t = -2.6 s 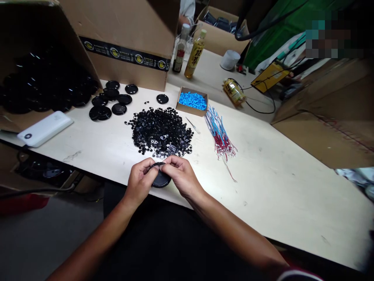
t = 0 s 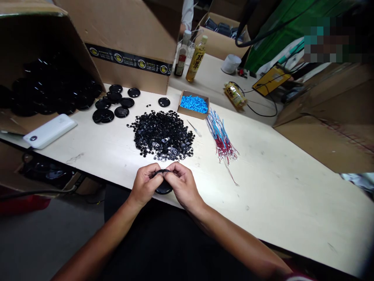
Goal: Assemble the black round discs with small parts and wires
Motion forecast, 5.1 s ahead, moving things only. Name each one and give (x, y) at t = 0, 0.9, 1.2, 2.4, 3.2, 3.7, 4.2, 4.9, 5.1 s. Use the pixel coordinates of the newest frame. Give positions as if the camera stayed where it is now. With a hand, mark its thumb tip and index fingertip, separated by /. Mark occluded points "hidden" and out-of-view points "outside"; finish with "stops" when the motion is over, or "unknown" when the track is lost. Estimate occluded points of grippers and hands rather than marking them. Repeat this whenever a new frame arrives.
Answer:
black round disc: (164, 182) (164, 177) (164, 175) (165, 176) (165, 176) (155, 178) (157, 172) (174, 140) (181, 139)
left hand: (164, 174)/(157, 181) (162, 168)/(157, 177) (163, 167)/(159, 176) (165, 169)/(164, 177) (165, 170)/(164, 178) (156, 169)/(149, 179) (158, 166)/(155, 176) (172, 148)/(168, 140) (172, 147)/(170, 140)
right hand: (164, 174)/(168, 177) (165, 169)/(166, 171) (165, 170)/(168, 174) (167, 170)/(168, 173) (167, 170)/(167, 174) (193, 141)/(190, 142) (187, 134)/(184, 133) (186, 138)/(183, 135) (190, 135)/(188, 137)

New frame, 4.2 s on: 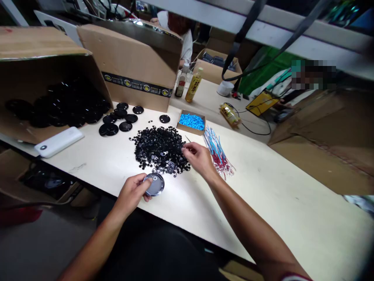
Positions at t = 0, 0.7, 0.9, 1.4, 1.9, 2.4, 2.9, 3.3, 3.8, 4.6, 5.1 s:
black round disc: (154, 184) (172, 155) (178, 153) (146, 179) (140, 191) (125, 133) (143, 138) (137, 138) (151, 152) (134, 143) (139, 122)
left hand: (154, 178)/(151, 188) (169, 162)/(167, 154) (170, 161)/(168, 154) (148, 176)/(148, 176) (140, 186)/(141, 188) (125, 129)/(125, 133) (141, 135)/(142, 136) (135, 136)/(135, 137) (152, 148)/(148, 146) (133, 140)/(129, 138) (141, 120)/(138, 119)
right hand: (183, 149)/(182, 148) (182, 153)/(180, 150) (186, 151)/(185, 152) (163, 152)/(162, 150) (163, 149)/(159, 150) (171, 167)/(166, 166) (185, 170)/(179, 167) (185, 165)/(181, 160) (192, 163)/(185, 156) (200, 162)/(194, 155) (202, 161)/(199, 156)

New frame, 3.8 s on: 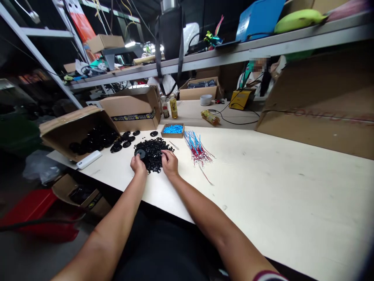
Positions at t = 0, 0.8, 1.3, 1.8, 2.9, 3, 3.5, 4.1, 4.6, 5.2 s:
black round disc: (140, 155) (126, 149) (132, 137) (139, 132) (137, 144) (132, 147) (138, 155) (128, 160) (128, 161) (133, 170)
small black ring part: hidden hidden hidden hidden hidden hidden hidden hidden (149, 158) (140, 167)
left hand: (139, 151)/(138, 151) (124, 146)/(124, 147) (132, 135)/(132, 136) (140, 129)/(139, 129) (135, 143)/(138, 146) (130, 147)/(132, 151) (137, 153)/(140, 157) (125, 158)/(130, 160) (125, 159)/(131, 161) (132, 167)/(135, 169)
right hand: (165, 154)/(160, 151) (172, 153)/(168, 149) (174, 152)/(171, 149) (173, 150)/(173, 149) (164, 155)/(166, 151) (157, 159)/(159, 152) (158, 158)/(157, 157) (148, 150)/(152, 151) (150, 155)/(153, 155) (138, 166)/(143, 164)

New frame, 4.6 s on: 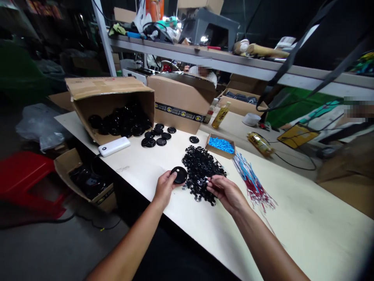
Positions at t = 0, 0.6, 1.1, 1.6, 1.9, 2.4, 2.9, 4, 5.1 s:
black round disc: (178, 175) (184, 190) (192, 205) (194, 207) (194, 208) (192, 208) (192, 206) (194, 210) (190, 212)
small black ring part: (208, 180) (206, 196) (205, 204) (199, 205) (198, 205) (200, 206) (197, 204) (197, 204) (194, 206)
left hand: (178, 172)/(179, 174) (186, 187)/(184, 187) (196, 201)/(195, 201) (199, 205)/(197, 203) (201, 209)/(198, 204) (198, 210)/(193, 205) (199, 212)/(196, 203) (200, 212)/(199, 210) (195, 209)/(194, 212)
right hand: (212, 179)/(214, 178) (207, 197)/(207, 191) (205, 206)/(204, 199) (197, 207)/(198, 204) (199, 208)/(196, 204) (202, 209)/(199, 205) (200, 209)/(195, 204) (200, 207)/(195, 203) (198, 209)/(194, 205)

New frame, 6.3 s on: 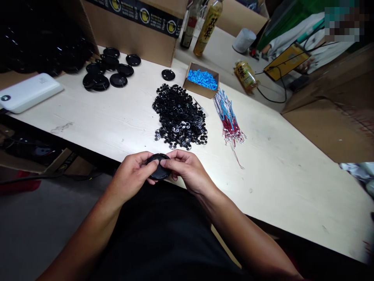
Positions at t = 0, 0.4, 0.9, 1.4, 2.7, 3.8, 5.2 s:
black round disc: (159, 167) (159, 168) (159, 169) (158, 167) (147, 152) (144, 138) (145, 143)
left hand: (164, 162)/(162, 167) (164, 164)/(163, 167) (164, 165)/(163, 169) (162, 165)/(161, 166) (149, 150)/(149, 152) (146, 138)/(145, 140) (148, 142)/(145, 144)
right hand: (160, 161)/(165, 162) (160, 161)/(166, 163) (160, 161)/(166, 163) (159, 159)/(163, 161) (149, 142)/(151, 145) (145, 130)/(147, 133) (146, 135)/(151, 138)

